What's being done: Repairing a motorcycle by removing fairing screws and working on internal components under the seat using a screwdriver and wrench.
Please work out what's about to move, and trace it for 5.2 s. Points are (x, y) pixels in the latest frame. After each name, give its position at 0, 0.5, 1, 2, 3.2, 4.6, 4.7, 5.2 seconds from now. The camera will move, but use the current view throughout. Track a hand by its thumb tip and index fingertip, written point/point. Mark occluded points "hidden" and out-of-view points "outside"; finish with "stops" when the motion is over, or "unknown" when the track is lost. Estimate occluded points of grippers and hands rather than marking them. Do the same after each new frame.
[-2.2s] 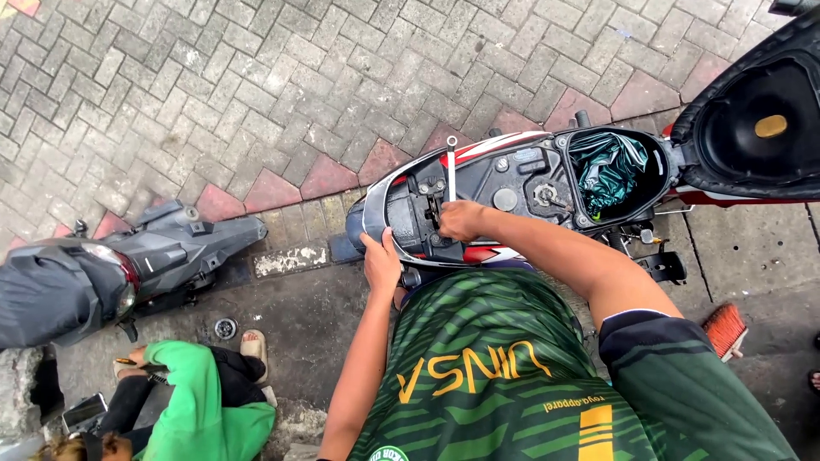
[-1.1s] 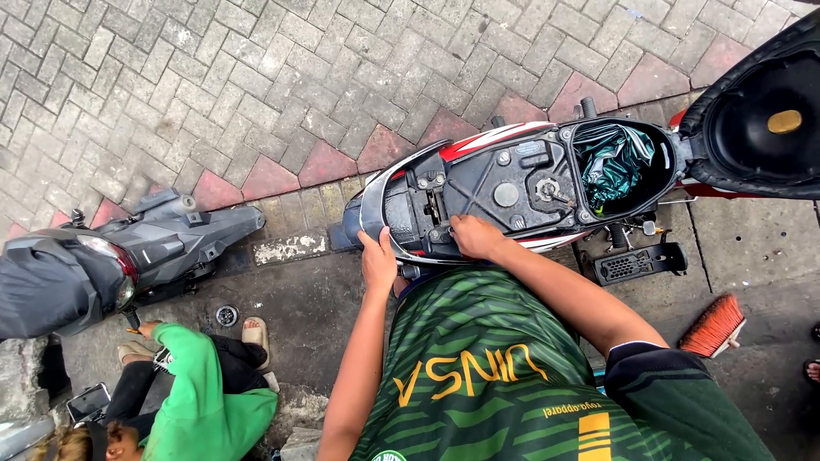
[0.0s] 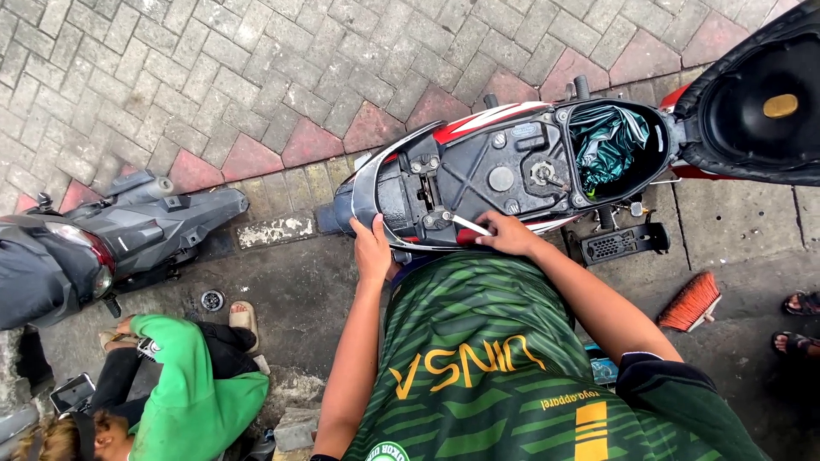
silver ring wrench: (469, 225) (478, 215) (446, 176) (449, 182) (456, 221) (431, 158) (434, 158) (470, 152)
right hand: (477, 242)/(478, 224) (500, 222)/(499, 219) (450, 168)/(445, 162) (450, 192)/(453, 183) (454, 218)/(464, 229) (443, 215)/(444, 208) (444, 213)/(443, 206) (437, 212)/(446, 208)

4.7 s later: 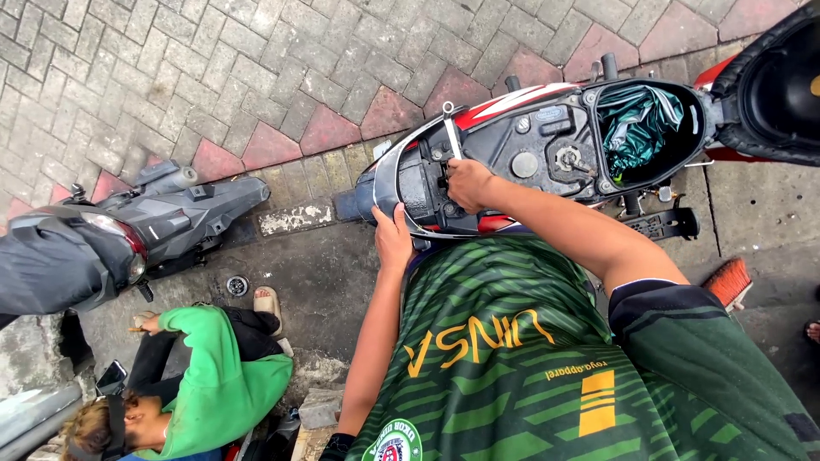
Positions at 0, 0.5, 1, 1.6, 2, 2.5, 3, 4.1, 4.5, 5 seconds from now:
silver ring wrench: (455, 143) (492, 137) (471, 204) (469, 207) (469, 207) (477, 194) (467, 204) (437, 151) (451, 135) (489, 176)
right hand: (464, 200)/(464, 193) (458, 199)/(467, 195) (471, 204)/(481, 210) (466, 208)/(479, 215) (468, 209)/(479, 216) (474, 201)/(480, 190) (467, 208)/(474, 203) (468, 203)/(461, 203) (467, 199)/(464, 199) (476, 200)/(475, 193)

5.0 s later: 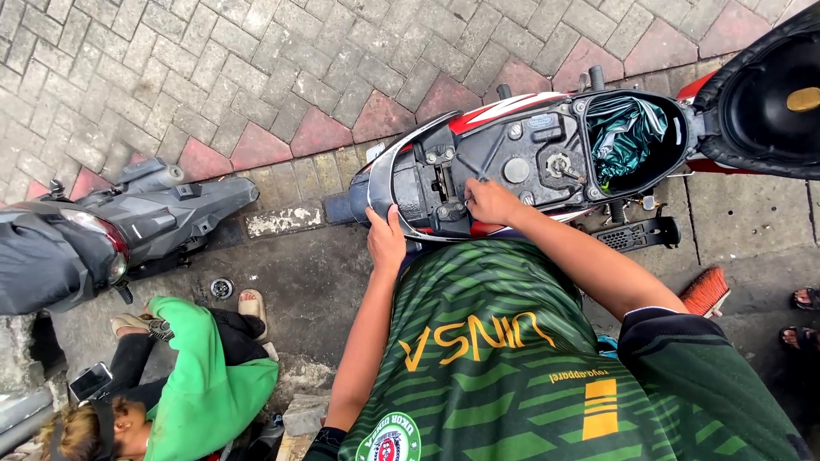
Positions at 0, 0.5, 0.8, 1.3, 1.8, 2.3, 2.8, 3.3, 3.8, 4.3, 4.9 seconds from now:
silver ring wrench: (482, 179) hidden hidden hidden (516, 186) (459, 146) hidden hidden hidden (510, 177) (465, 148)
right hand: (469, 203)/(468, 196) (463, 206)/(463, 202) (462, 204)/(463, 200) (461, 206)/(462, 203) (463, 206)/(454, 205) (457, 203)/(452, 203) (464, 200)/(466, 197) (462, 204)/(462, 204) (459, 215)/(466, 206) (467, 209)/(461, 206) (458, 203)/(457, 205)

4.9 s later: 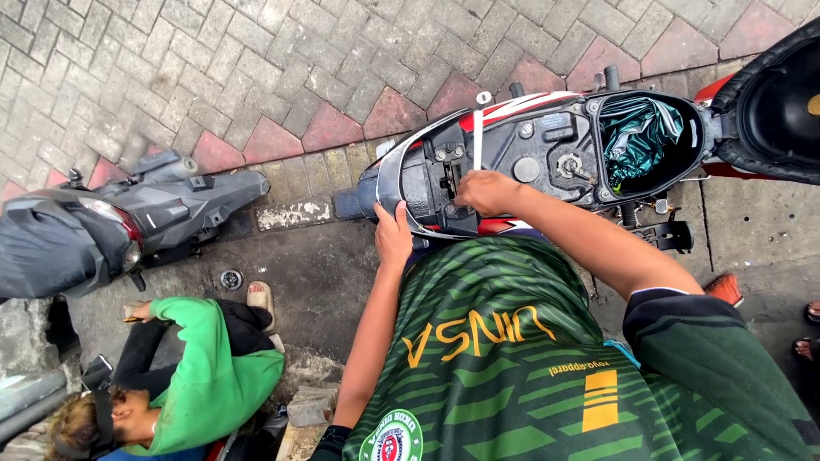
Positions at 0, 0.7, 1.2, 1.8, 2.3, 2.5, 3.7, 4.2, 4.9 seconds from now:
silver ring wrench: (478, 145) hidden hidden hidden (478, 149) (477, 148) (551, 178) (538, 178) (526, 184)
left hand: (401, 203)/(377, 205) (401, 204)/(375, 204) (402, 203)/(378, 204) (401, 205)/(378, 205) (400, 205)/(376, 205) (402, 207)/(376, 206) (464, 205)/(465, 197) (466, 202)/(465, 198) (464, 207)/(462, 204)
right hand: (469, 200)/(467, 202) (473, 212)/(473, 199) (472, 210)/(471, 199) (476, 211)/(469, 203) (464, 205)/(464, 210) (462, 204)/(464, 208) (543, 181)/(559, 171) (532, 182)/(545, 168) (520, 188)/(532, 171)

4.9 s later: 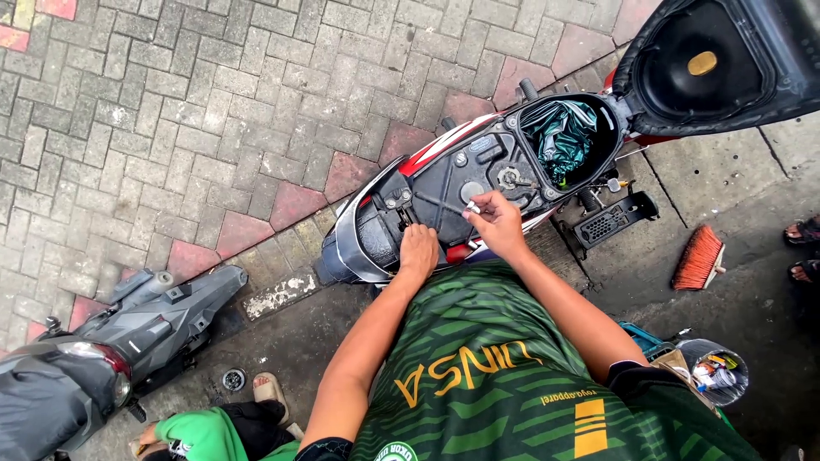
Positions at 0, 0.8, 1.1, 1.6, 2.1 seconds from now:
silver ring wrench: (473, 207) (454, 197) (422, 204) (425, 215) (467, 225)
left hand: (431, 242)/(428, 240) (458, 225)/(456, 222) (434, 214)/(443, 221) (438, 223)/(442, 215) (370, 247)/(333, 227)
right hand: (469, 213)/(474, 195) (447, 206)/(453, 186) (439, 216)/(437, 206) (450, 228)/(444, 230) (484, 233)/(493, 242)

